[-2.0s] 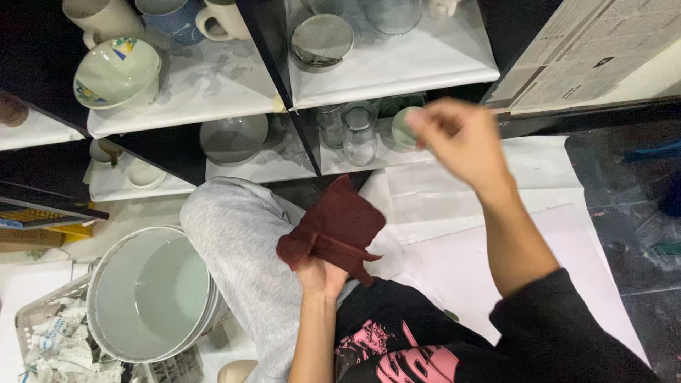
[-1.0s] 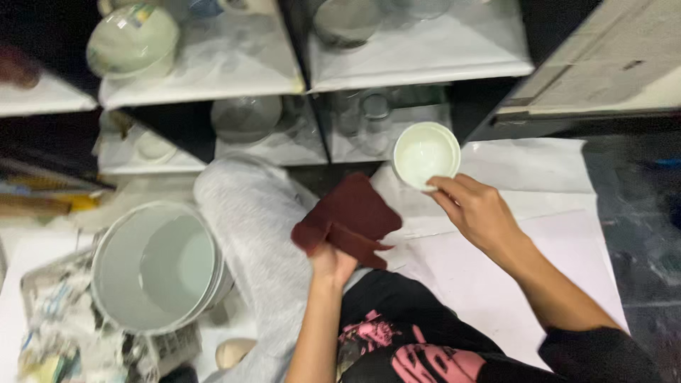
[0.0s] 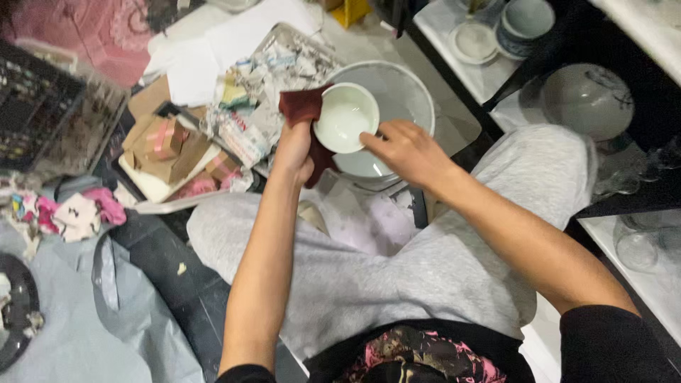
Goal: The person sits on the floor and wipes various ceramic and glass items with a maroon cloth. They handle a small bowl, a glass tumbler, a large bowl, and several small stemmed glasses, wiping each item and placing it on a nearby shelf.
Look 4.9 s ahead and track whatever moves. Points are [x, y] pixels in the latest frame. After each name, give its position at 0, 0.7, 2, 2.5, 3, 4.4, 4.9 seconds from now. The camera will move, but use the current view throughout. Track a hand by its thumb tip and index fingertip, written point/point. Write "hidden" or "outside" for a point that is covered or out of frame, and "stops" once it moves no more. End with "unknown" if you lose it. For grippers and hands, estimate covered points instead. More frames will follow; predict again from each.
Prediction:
maroon cloth: [305, 122] [315, 126] [329, 132] [335, 148] [350, 153] stops
small pale green ceramic bowl: [346, 117] [374, 77] [356, 116] [358, 134] [363, 117] [354, 114] [371, 146]
left hand: [310, 106]/[322, 100] [288, 98]/[314, 97] [322, 103]/[343, 100] [329, 108]/[349, 108] [328, 103]/[356, 105] [357, 130]/[359, 119] [352, 144]/[356, 130]
right hand: [373, 148]/[362, 135] [397, 78]/[382, 92] [383, 119]/[379, 133] [381, 132]/[380, 141] [373, 154]/[376, 139] [369, 141]/[374, 98] [387, 146]/[386, 140]

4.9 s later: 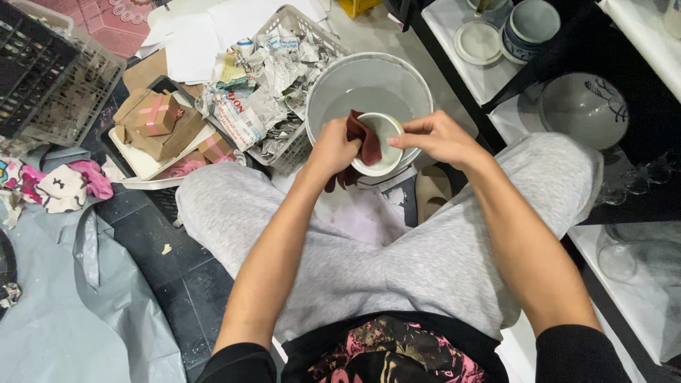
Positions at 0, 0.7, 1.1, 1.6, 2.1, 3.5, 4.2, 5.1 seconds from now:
maroon cloth: [356, 147] [356, 137] [361, 150] [363, 155] [364, 147] [356, 153] [366, 134] [361, 138]
small pale green ceramic bowl: [377, 144] [364, 117] [375, 132] [377, 132] [329, 94] [367, 131] [391, 115] [376, 118]
left hand: [357, 140]/[362, 127] [348, 125]/[353, 109] [357, 138]/[363, 126] [362, 139]/[370, 128] [332, 110]/[339, 98] [346, 96]/[374, 107] [344, 94]/[379, 107] [350, 117]/[376, 114]
right hand: [394, 144]/[392, 139] [385, 129]/[399, 89] [391, 127]/[389, 102] [414, 99]/[384, 103] [378, 143]/[366, 143] [367, 169]/[373, 151] [399, 158]/[381, 146] [389, 163]/[362, 140]

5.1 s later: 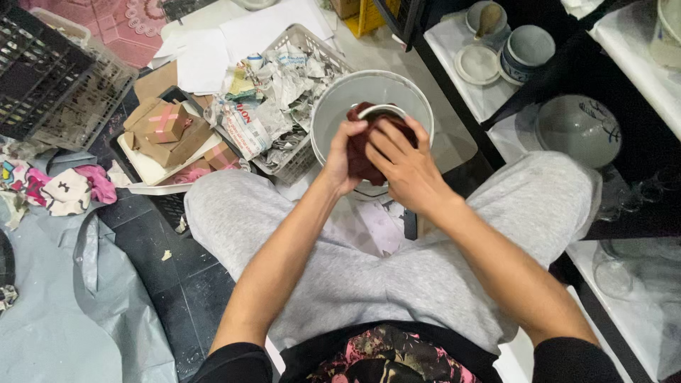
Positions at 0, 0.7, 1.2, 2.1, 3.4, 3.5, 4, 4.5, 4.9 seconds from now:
maroon cloth: [367, 147] [369, 171] [366, 181] [364, 176] [374, 155] [383, 158] [432, 156] [472, 155] [467, 153]
small pale green ceramic bowl: [382, 128] [381, 140] [379, 154] [376, 152] [617, 349] [639, 350] [663, 344] [669, 343] [669, 343]
left hand: [357, 127]/[381, 125] [366, 141]/[372, 137] [358, 161]/[372, 130] [359, 154]/[366, 126] [400, 141]/[401, 138] [408, 141]/[407, 135] [448, 148]/[436, 123] [483, 181]/[467, 120] [470, 195]/[462, 119]
right hand: [393, 172]/[369, 149] [397, 179]/[377, 164] [389, 191]/[366, 161] [401, 164]/[407, 132] [604, 363]/[585, 348] [616, 361]/[612, 353] [639, 353]/[634, 351] [637, 342]/[637, 345] [665, 276]/outside

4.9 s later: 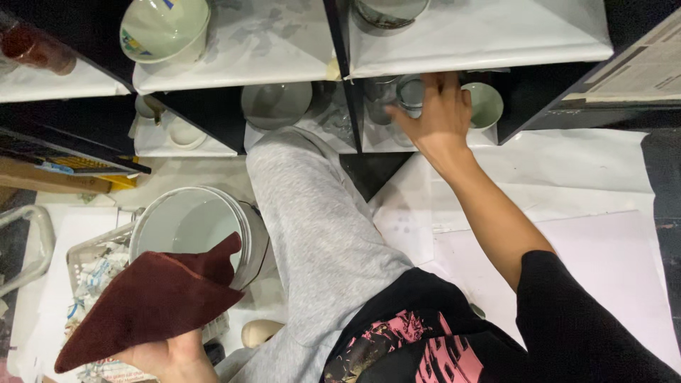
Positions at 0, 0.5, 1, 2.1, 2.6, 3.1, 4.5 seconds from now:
maroon cloth: [154, 298] [150, 317] [130, 336] [100, 379] [105, 370] [80, 378] outside
tall clear glass tumbler: [410, 110] [418, 124] [428, 160] [119, 330] [105, 337] [78, 371] [91, 292]
left hand: [207, 297]/[109, 301] [84, 354]/[116, 304] [74, 370]/[99, 317] [96, 369]/[87, 352] outside/[79, 360] outside/[66, 372] outside
right hand: [390, 108]/[433, 58] [398, 129]/[427, 89] [431, 196]/[470, 142] [150, 371]/[108, 339] [136, 352]/[125, 319] [136, 309]/[120, 267] [120, 331]/[104, 293]

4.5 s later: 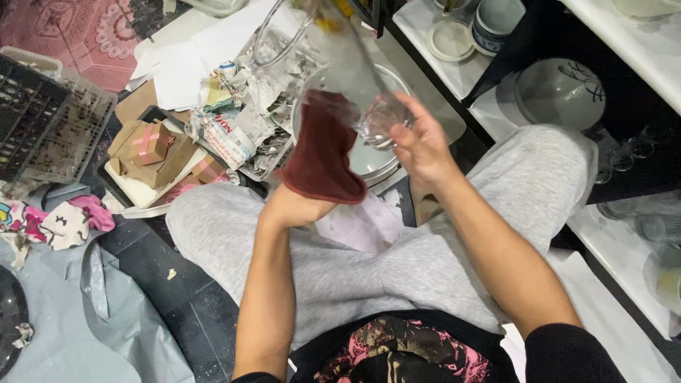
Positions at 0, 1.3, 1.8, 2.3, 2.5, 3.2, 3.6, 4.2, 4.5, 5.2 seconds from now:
maroon cloth: [322, 151] [333, 148] [300, 151] [280, 151] [267, 150] [274, 146] [291, 142] [335, 147] [321, 148] [295, 150]
tall clear glass tumbler: [335, 74] [302, 112] [289, 116] [304, 130] [314, 135] [321, 139] [306, 141] [314, 107] [296, 106] [360, 83]
left hand: [346, 186]/[327, 123] [331, 134]/[346, 118] [257, 145]/[304, 97] [245, 120]/[254, 84] [241, 120]/[244, 87] [260, 114]/[251, 93] [257, 127]/[293, 104] [345, 143]/[337, 103] [345, 141]/[309, 101] [282, 130]/[303, 126]
right hand: [397, 127]/[390, 91] [349, 176]/[357, 131] [333, 174]/[352, 131] [363, 160]/[356, 143] [374, 137]/[347, 160] [361, 171]/[354, 136] [330, 184]/[349, 137] [356, 159]/[353, 141] [350, 160]/[341, 142] [401, 119]/[410, 94]

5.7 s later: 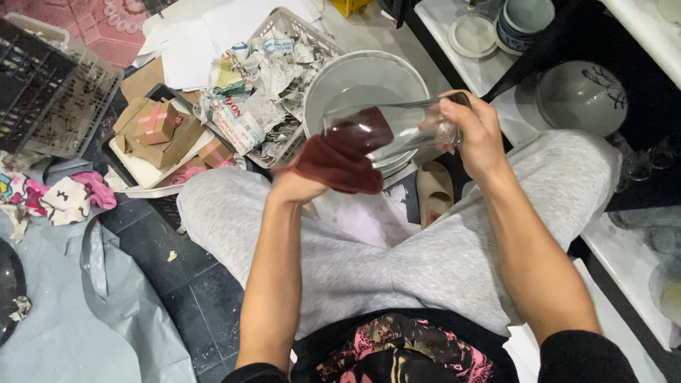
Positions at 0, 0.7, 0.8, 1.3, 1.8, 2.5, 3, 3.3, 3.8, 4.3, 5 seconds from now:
maroon cloth: [340, 157] [340, 150] [350, 151] [353, 152] [343, 143] [354, 144] [339, 156] [347, 155] [338, 145] [344, 159] [359, 172]
tall clear glass tumbler: [392, 130] [395, 132] [400, 125] [394, 120] [394, 130] [393, 128] [393, 152] [404, 127] [396, 128] [395, 132] [404, 147]
left hand: [355, 174]/[365, 162] [338, 136]/[342, 126] [352, 137]/[353, 126] [360, 148]/[354, 126] [338, 123]/[346, 116] [380, 167]/[374, 148] [329, 125]/[346, 125] [370, 175]/[374, 160] [326, 120]/[359, 110] [358, 144]/[364, 129] [377, 210]/[378, 197]
right hand: [446, 103]/[434, 106] [445, 134]/[443, 104] [458, 107]/[449, 95] [473, 99]/[442, 70] [428, 136]/[441, 105] [448, 92]/[429, 111] [424, 155]/[435, 128] [460, 93]/[450, 94] [450, 114]/[450, 99] [451, 102]/[441, 103] [463, 111]/[449, 102]

